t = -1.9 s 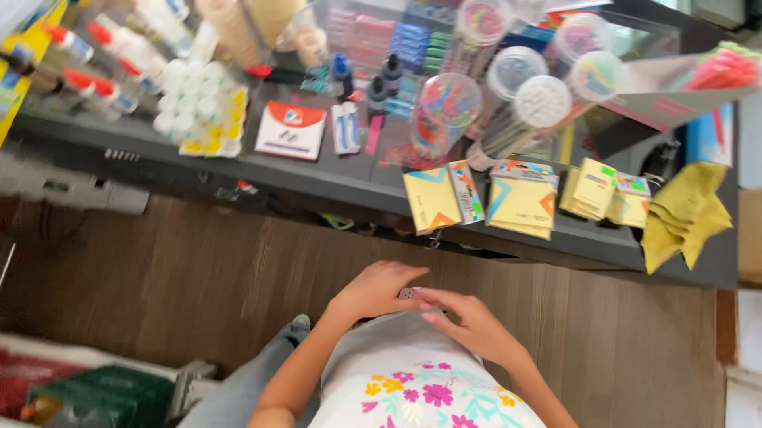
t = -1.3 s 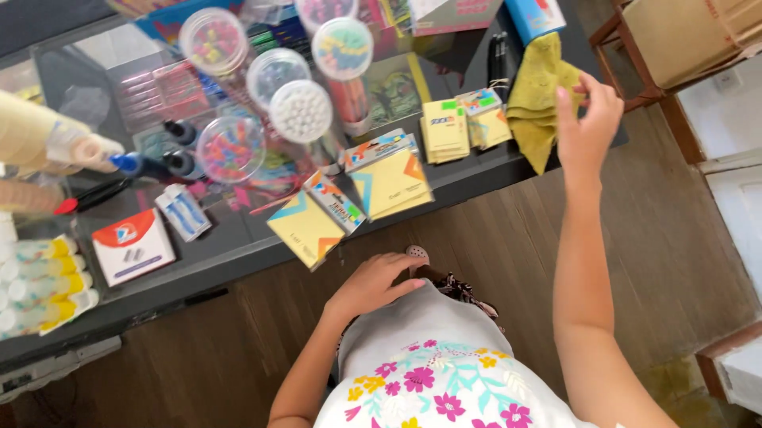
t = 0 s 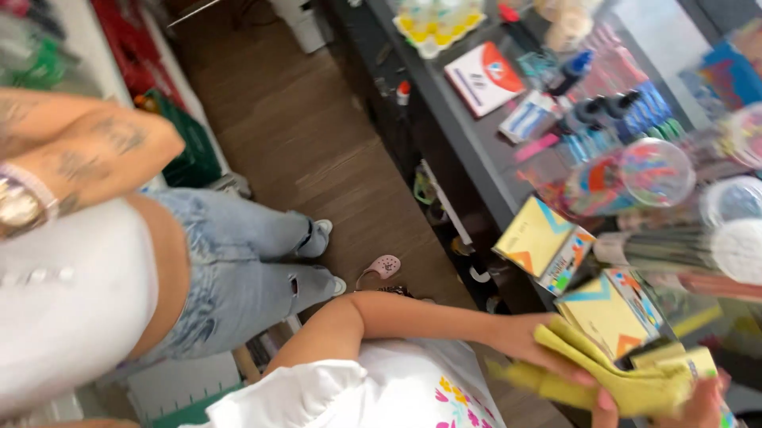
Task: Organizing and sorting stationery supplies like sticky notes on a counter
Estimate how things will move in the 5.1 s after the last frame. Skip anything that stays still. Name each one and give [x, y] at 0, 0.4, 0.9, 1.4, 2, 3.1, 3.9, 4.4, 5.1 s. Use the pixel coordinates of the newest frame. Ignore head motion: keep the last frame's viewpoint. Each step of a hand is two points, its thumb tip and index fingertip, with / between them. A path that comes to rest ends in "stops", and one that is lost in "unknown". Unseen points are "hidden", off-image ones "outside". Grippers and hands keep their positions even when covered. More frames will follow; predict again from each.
yellow cleaning cloth: [601, 374] [457, 225] [313, 44] outside outside [371, 71] [391, 50] outside outside
small dark spray bottle: outside outside outside outside outside [344, 98] [352, 104] outside outside
left hand: [579, 378]/[611, 369] [443, 232]/[467, 205] [301, 23]/[299, 14] outside outside [341, 24]/[372, 59] [352, 1]/[386, 32] outside outside
right hand: [609, 392]/[714, 384] [472, 230]/[491, 214] [353, 15]/outside outside outside [352, 91]/[359, 62] [360, 102]/[369, 88] outside outside

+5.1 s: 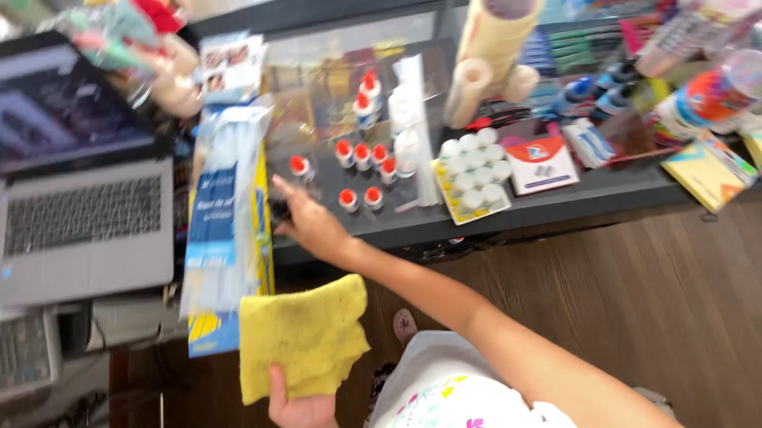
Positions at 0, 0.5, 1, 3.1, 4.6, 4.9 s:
yellow cleaning cloth: [302, 340] [364, 318] [602, 299] outside outside outside
left hand: [270, 366]/[272, 330] [334, 314]/[342, 289] [666, 257]/[660, 251] outside outside outside
right hand: [280, 229]/[280, 175] [417, 286]/[376, 284] [628, 299]/[584, 278] outside outside outside/[753, 162]

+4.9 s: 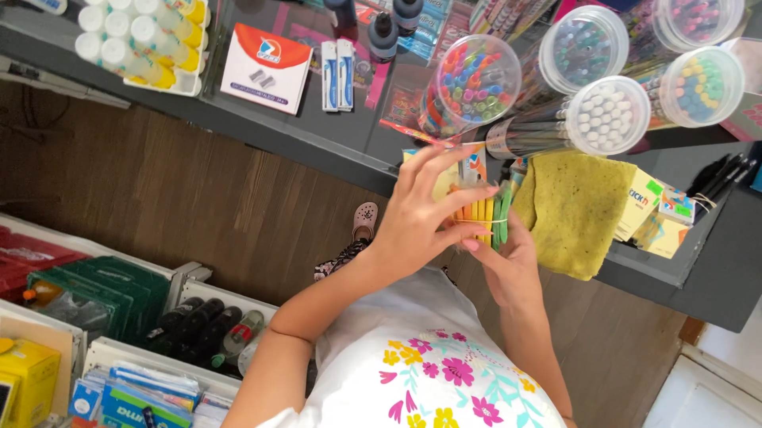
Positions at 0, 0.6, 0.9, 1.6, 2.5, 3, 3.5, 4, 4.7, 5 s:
bundle of colored modeling clay bars: [482, 214] [461, 204] [454, 205] [383, 187] [372, 138] [367, 141] [373, 134] [382, 126] stops
green modeling clay bar: hidden hidden hidden hidden [370, 116] [366, 115] [355, 119] [348, 112] [363, 141] [377, 148]
thin rubber band: [485, 221] [465, 210] [455, 209] [367, 179] hidden hidden hidden hidden outside outside
left hand: [484, 229]/[490, 188] [442, 207]/[441, 206] [434, 201]/[429, 202] [323, 134]/[320, 162] [362, 118]/[363, 82] [355, 96]/[353, 95] [314, 43]/[324, 67] [300, 71]/[315, 67] [351, 131]/[361, 134] [367, 149]/[367, 147]
right hand: [459, 244]/[483, 194] [433, 228]/[456, 193] [423, 225]/[443, 193] [368, 224]/[372, 193] [360, 124]/[361, 93] [359, 125]/[365, 111] [366, 132]/[359, 123] [360, 133]/[349, 114] [377, 160]/[377, 167] [387, 152]/[396, 134]

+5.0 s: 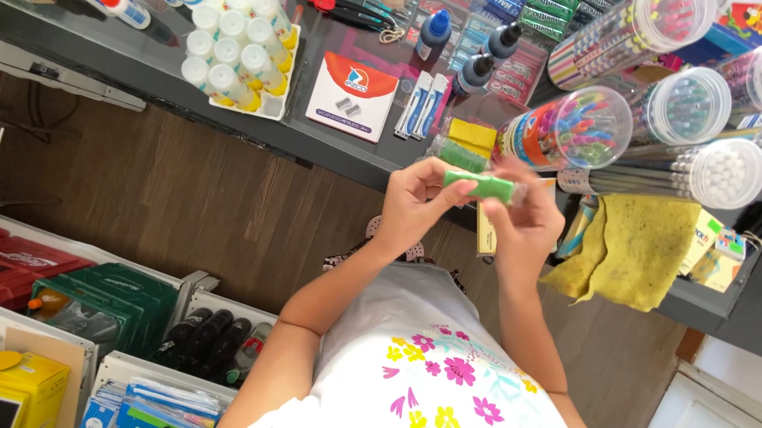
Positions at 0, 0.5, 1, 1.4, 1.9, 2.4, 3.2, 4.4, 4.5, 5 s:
yellow cleaning cloth: [629, 252] [629, 252] [629, 252] [629, 252] [645, 285] [590, 240] [560, 247] [529, 313] [523, 312] [586, 256]
green modeling clay bar: [480, 187] [487, 203] [472, 228] [490, 258] [542, 264] [543, 265] [545, 266] [563, 285] [553, 280] [536, 252]
left hand: [471, 187]/[467, 184] [468, 192]/[475, 203] [457, 236]/[447, 231] [495, 278]/[512, 260] [546, 271]/[556, 262] [556, 255]/[575, 255] [540, 257]/[555, 258] [563, 284]/[562, 276] [549, 277]/[555, 269] [524, 280]/[530, 257]
right hand: [490, 191]/[500, 174] [503, 199]/[497, 204] [463, 229]/[478, 221] [601, 249]/[596, 260] [680, 299]/[686, 327] [576, 302]/[577, 272] [571, 305]/[559, 285] [530, 290]/[532, 275] [525, 292]/[532, 284] [543, 317]/[521, 283]

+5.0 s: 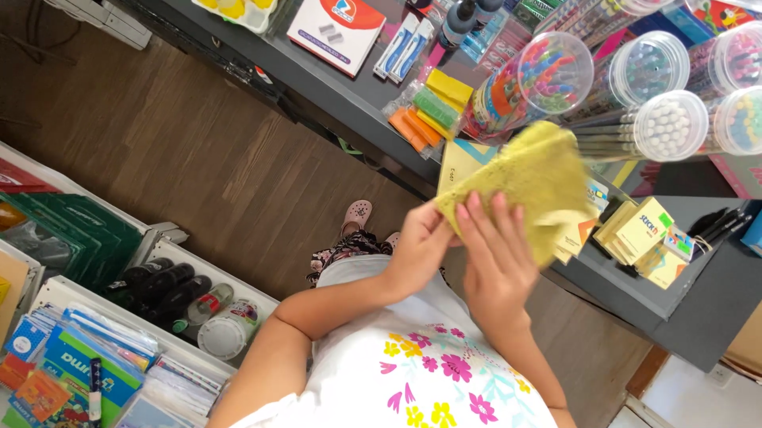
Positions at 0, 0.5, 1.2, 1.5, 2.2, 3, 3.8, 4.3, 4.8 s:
yellow cleaning cloth: [524, 188] [501, 297] [500, 278] [493, 257] [497, 160] [497, 214] [439, 220] [437, 225] [504, 317]
green modeling clay bar: [482, 189] [476, 174] [475, 157] stops
green modeling clay bar: [436, 107] [436, 107] [441, 107] [456, 105] [464, 118] [484, 147] [470, 133] [463, 120] [463, 161]
left hand: [466, 215]/[477, 199] [481, 184]/[475, 168] [455, 132]/[452, 103] [470, 133]/[460, 100] [463, 176]/[466, 162] [475, 131]/[495, 130] [488, 159]/[494, 140] [463, 126]/[463, 126] [478, 158]/[465, 145]
right hand: [473, 243]/[459, 210] [556, 307]/[533, 277] [556, 276]/[553, 260] [550, 251]/[550, 236] [501, 208]/[474, 168] [556, 208]/[559, 178] [463, 192]/[481, 181] [443, 216]/[462, 205] [565, 334]/[560, 322]

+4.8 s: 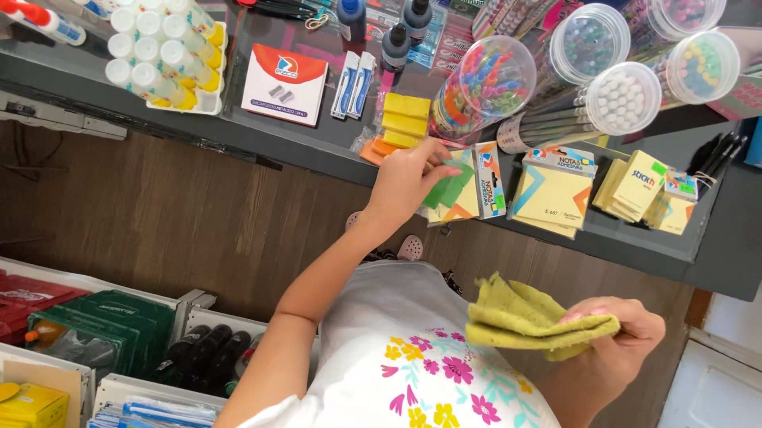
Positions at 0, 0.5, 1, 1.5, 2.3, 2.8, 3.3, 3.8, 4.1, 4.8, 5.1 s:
yellow cleaning cloth: [530, 319] [510, 314] [492, 307] [503, 292] [467, 208] [470, 234] [455, 231] [454, 261] [443, 238] [404, 308] [425, 311]
green modeling clay bar: [443, 190] [458, 184] stops
yellow modeling clay bar: [406, 105] [406, 105] [414, 105] [413, 119] [451, 205] [443, 281] [470, 263] [495, 265] [471, 285] [422, 192] [446, 156]
left hand: [459, 171]/[444, 162] [473, 155]/[458, 150] [414, 129]/[409, 91] [396, 127]/[420, 107] [440, 224]/[456, 207] [434, 298]/[433, 260] [464, 262]/[417, 157] [474, 263]/[476, 194] [463, 277]/[446, 196] [422, 201]/[427, 179] [444, 167]/[447, 164]
right hand: [592, 325]/[585, 312] [555, 316]/[547, 306] [529, 303]/[529, 293] [545, 293]/[551, 285] [438, 290]/[439, 252] [527, 247]/[516, 227] [490, 299]/[492, 231] [472, 270]/[484, 233] [445, 282]/[475, 265] [408, 289]/[404, 274] [431, 297]/[424, 283]

